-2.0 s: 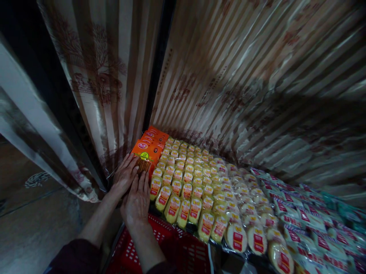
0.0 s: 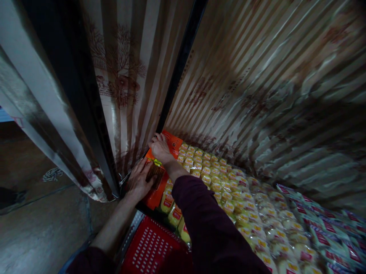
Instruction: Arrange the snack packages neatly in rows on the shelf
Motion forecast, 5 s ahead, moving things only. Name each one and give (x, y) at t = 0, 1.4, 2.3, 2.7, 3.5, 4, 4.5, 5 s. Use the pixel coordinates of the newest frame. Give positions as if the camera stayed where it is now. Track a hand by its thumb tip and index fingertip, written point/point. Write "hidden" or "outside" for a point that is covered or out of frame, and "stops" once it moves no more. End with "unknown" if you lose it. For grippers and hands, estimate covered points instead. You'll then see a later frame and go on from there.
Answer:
left hand: (153, 175)/(151, 162) (153, 173)/(151, 162) (147, 175)/(152, 166) (159, 182)/(158, 169) stops
right hand: (152, 146)/(149, 147) (152, 152)/(149, 150) (147, 179)/(151, 167) (179, 161)/(173, 154) (179, 150)/(174, 148) (172, 147)/(167, 144) (148, 148)/(147, 149) (149, 146)/(149, 146)

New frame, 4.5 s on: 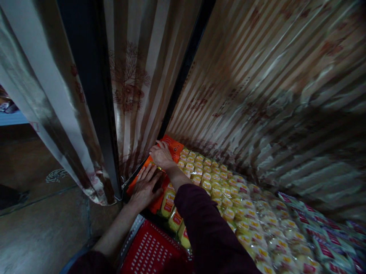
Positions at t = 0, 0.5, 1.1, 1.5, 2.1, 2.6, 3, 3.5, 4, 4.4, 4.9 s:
left hand: (160, 187)/(162, 173) (161, 187)/(162, 173) (160, 187)/(162, 173) (156, 184)/(158, 172) (153, 185)/(154, 173) (153, 184)/(154, 171) stops
right hand: (150, 153)/(149, 154) (151, 150)/(151, 151) (153, 156)/(149, 149) (147, 211)/(154, 190) (138, 223)/(148, 205) (140, 218)/(150, 199) (139, 217)/(150, 198) (142, 213)/(153, 195) unknown

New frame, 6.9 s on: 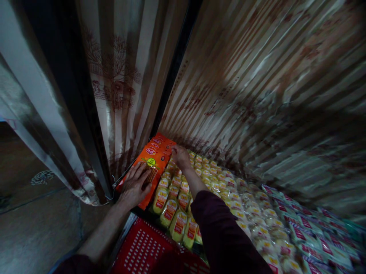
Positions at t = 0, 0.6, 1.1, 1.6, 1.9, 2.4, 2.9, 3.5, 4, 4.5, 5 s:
orange snack stick packet: (145, 172) (145, 172) (145, 172) (143, 171) (143, 175) (142, 176) (142, 176) (142, 177) (143, 175) (143, 182) (142, 178)
left hand: (147, 183)/(150, 171) (148, 183)/(150, 171) (150, 188)/(151, 170) (146, 187)/(148, 171) (144, 188)/(147, 172) (142, 189)/(144, 170) (141, 192)/(147, 176) (140, 187)/(148, 173) (148, 189)/(150, 174) (150, 196)/(154, 185) (150, 192)/(154, 180)
right hand: (172, 150)/(169, 149) (163, 154)/(162, 156) (151, 153)/(150, 149) (144, 170)/(140, 163) (140, 174)/(138, 168) (140, 176)/(135, 166) (141, 192)/(141, 174) (139, 191)/(141, 172) (153, 224)/(148, 202) outside outside

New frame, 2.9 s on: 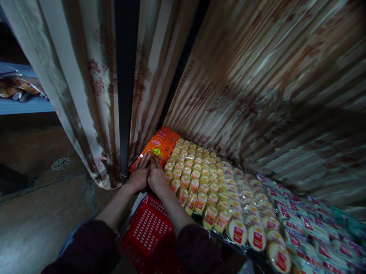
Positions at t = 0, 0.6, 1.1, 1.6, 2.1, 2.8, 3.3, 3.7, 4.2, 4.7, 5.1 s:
left hand: (150, 173)/(155, 161) (150, 169)/(157, 158) (157, 171)/(158, 159) (159, 174)/(162, 167) (159, 172)/(161, 164) (162, 163)/(164, 156) (158, 167)/(158, 157) (158, 167)/(157, 155) (158, 169)/(156, 157) stops
right hand: (151, 172)/(150, 159) (150, 171)/(151, 157) (162, 193)/(158, 177) (167, 255)/(160, 237) outside/(167, 258) (167, 229)/(157, 225) unknown

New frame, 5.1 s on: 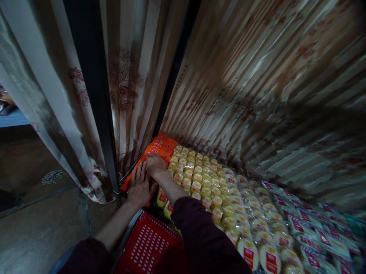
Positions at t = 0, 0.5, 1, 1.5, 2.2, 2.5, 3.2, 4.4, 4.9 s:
left hand: (154, 182)/(150, 169) (152, 184)/(154, 170) (155, 176)/(155, 165) (158, 175)/(156, 165) (159, 176)/(157, 165) (158, 176)/(157, 165) (159, 176)/(157, 164) (158, 177)/(155, 165) (153, 180)/(155, 168)
right hand: (145, 162)/(144, 160) (137, 156)/(147, 149) (164, 148)/(163, 143) (166, 144)/(164, 147) (159, 150)/(159, 147) (160, 149)/(159, 146) (156, 150)/(156, 151) (155, 150)/(154, 151) (150, 178)/(146, 171)

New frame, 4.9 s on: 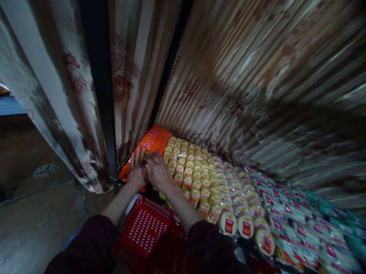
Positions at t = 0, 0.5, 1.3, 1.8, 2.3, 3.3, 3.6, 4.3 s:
left hand: (149, 167)/(151, 157) (151, 172)/(151, 160) (164, 181)/(163, 167) (171, 195)/(174, 180) (186, 208)/(189, 192) (188, 203)/(190, 188) (187, 210)/(190, 193) (185, 205)/(189, 191)
right hand: (147, 164)/(143, 158) (149, 208)/(145, 194) (176, 206)/(180, 192) (178, 201)/(180, 187) (195, 217)/(199, 203) (194, 210)/(199, 198) (194, 211)/(200, 198) (192, 205)/(196, 192)

